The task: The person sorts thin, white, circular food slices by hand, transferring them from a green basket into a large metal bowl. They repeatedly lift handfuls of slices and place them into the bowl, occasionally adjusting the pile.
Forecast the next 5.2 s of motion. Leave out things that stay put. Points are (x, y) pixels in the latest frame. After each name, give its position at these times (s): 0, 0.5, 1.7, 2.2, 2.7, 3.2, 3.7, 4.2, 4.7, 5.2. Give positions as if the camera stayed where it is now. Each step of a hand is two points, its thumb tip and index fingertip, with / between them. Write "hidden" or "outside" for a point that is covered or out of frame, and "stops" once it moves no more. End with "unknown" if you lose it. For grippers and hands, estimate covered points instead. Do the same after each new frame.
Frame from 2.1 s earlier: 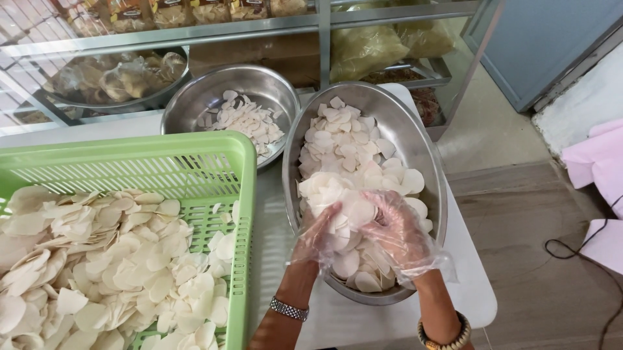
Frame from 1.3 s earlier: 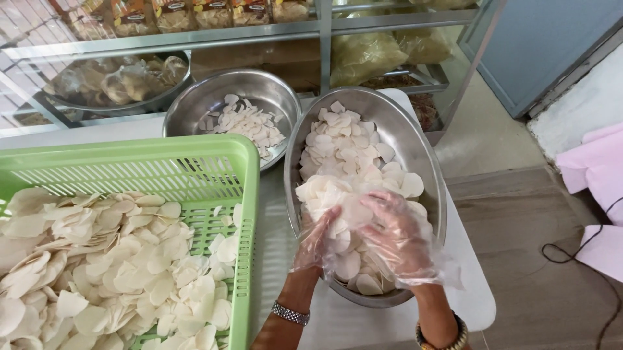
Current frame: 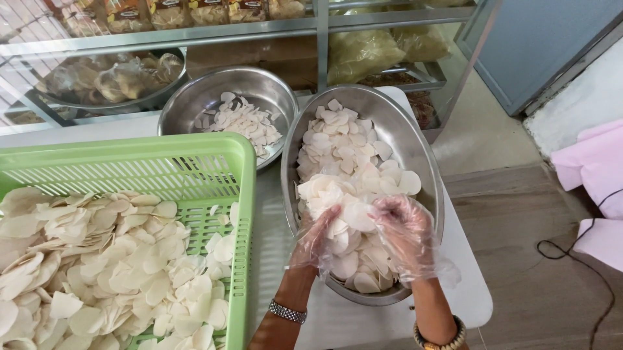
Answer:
left hand: (338, 212)/(332, 204) (332, 220)/(337, 208) (344, 207)/(332, 205) (345, 241)/(336, 215) (343, 236)/(337, 211) (329, 241)/(336, 212) (307, 203)/(343, 208) (330, 200)/(349, 207) (328, 194)/(330, 192) (331, 206)/(339, 194)
right hand: (368, 215)/(376, 209) (371, 210)/(376, 200) (378, 218)/(378, 205) (377, 231)/(382, 207) (371, 225)/(373, 221) (398, 237)/(413, 210) (385, 223)/(381, 210) (385, 214)/(382, 201) (379, 205)/(382, 198) (355, 213)/(356, 206)

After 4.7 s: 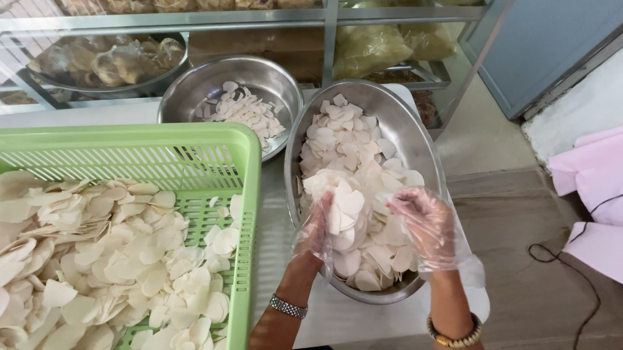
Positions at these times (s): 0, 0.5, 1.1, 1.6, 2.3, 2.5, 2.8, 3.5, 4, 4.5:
left hand: (335, 189)/(336, 187) (337, 201)/(346, 189) (322, 180)/(349, 188) (324, 184)/(355, 198) (337, 189)/(338, 191) (340, 190)/(335, 191) (339, 187)/(343, 188) (348, 181)/(340, 189) (333, 201)/(335, 192) (355, 203)/(348, 186)
right hand: (388, 202)/(391, 195) (363, 209)/(365, 202) (358, 231)/(358, 209) (352, 220)/(351, 206) (406, 216)/(413, 203) (397, 218)/(404, 203) (351, 229)/(355, 215) (406, 224)/(414, 213) (351, 220)/(353, 212) (353, 211)/(353, 208)

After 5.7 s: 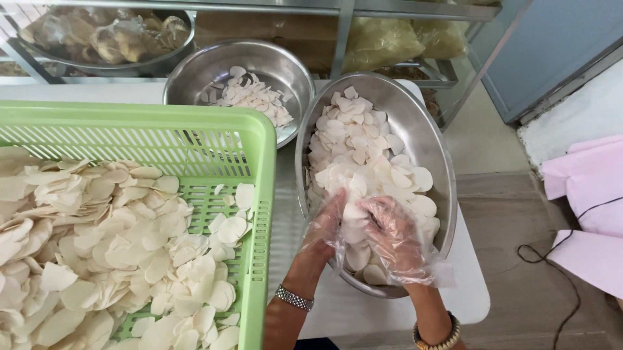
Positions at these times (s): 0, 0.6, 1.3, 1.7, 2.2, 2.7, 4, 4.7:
handful of thin white slices: (342, 190) (344, 194) (342, 189) (342, 190) (333, 189) (326, 175) (338, 177) (336, 174)
left hand: (340, 179)/(349, 187) (345, 180)/(348, 188) (343, 187)/(366, 204) (343, 181)/(348, 189) (334, 178)/(341, 183) (324, 170)/(341, 171) (348, 168)/(340, 175) (346, 176)/(346, 178)
right hand: (357, 226)/(362, 204) (401, 219)/(407, 223) (352, 225)/(350, 213) (369, 141)/(367, 137) (360, 159)/(360, 155) (374, 201)/(375, 197) (381, 177)/(383, 167) (353, 193)/(355, 187)

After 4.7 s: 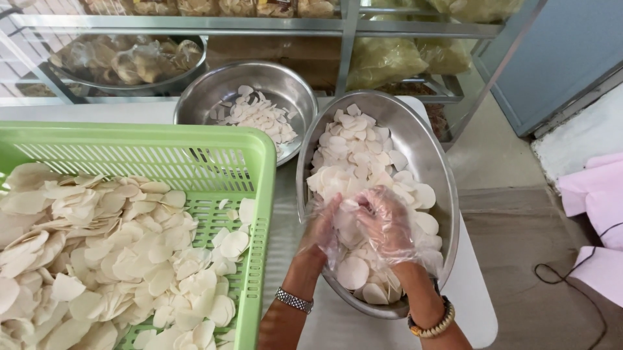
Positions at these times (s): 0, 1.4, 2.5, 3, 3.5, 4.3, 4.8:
left hand: (343, 194)/(344, 195) (354, 190)/(346, 191) (330, 185)/(339, 182) (341, 187)/(331, 185) (340, 188)/(335, 186) (331, 185)/(320, 188) (342, 182)/(326, 186)
right hand: (351, 211)/(353, 204) (358, 195)/(355, 189) (361, 155)/(363, 148) (351, 183)/(348, 164) (350, 210)/(346, 179) (373, 160)/(378, 150) (347, 232)/(343, 207)

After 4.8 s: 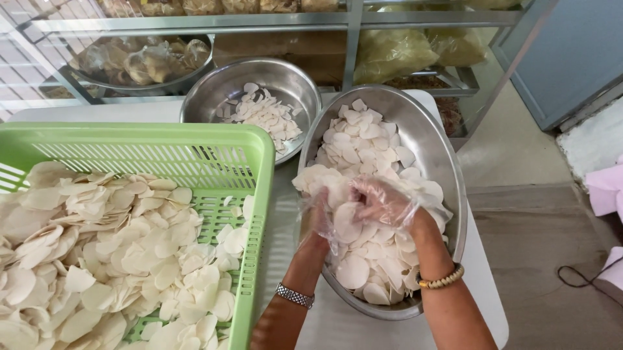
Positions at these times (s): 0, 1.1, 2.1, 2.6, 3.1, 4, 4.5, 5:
handful of thin white slices: (326, 192) (345, 191) (338, 189) (332, 191) (340, 189) (336, 192) stops
left hand: (342, 179)/(328, 184) (351, 202)/(341, 205) (354, 188)/(346, 186) (338, 253)/(324, 198) (338, 203)/(349, 192) (335, 183)/(347, 184) (342, 191)/(353, 188) (333, 191)/(340, 189)
right hand: (348, 230)/(344, 204) (444, 191)/(439, 193) (383, 146)/(389, 134) (405, 199)/(360, 170) (460, 257)/(413, 236) (420, 225)/(423, 210) (361, 201)/(356, 191) (290, 88)/(297, 86)

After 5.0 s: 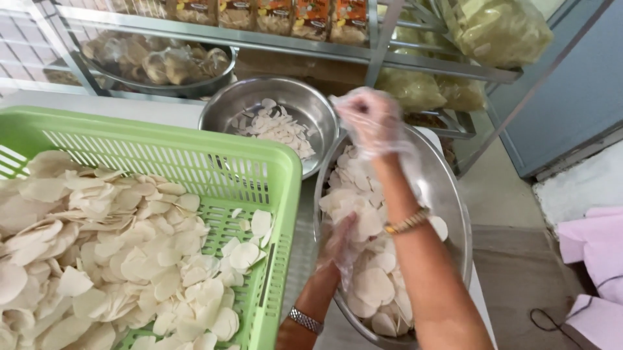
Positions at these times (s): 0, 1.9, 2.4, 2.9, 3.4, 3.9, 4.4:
handful of thin white slices: (350, 212) (338, 207) (342, 211) (338, 208) (336, 207) (351, 215) (351, 213)
left hand: (350, 213)/(354, 212) (343, 213)/(356, 212) (365, 233)/(353, 218) (350, 211)/(360, 214) (333, 212)/(347, 213) (349, 210)/(362, 211) (348, 215)/(355, 214)
right hand: (329, 112)/(335, 111) (396, 227)/(397, 221) (369, 244)/(370, 216) (373, 225)/(373, 213) (404, 223)/(407, 203) (374, 229)/(377, 216) (384, 221)/(385, 214)

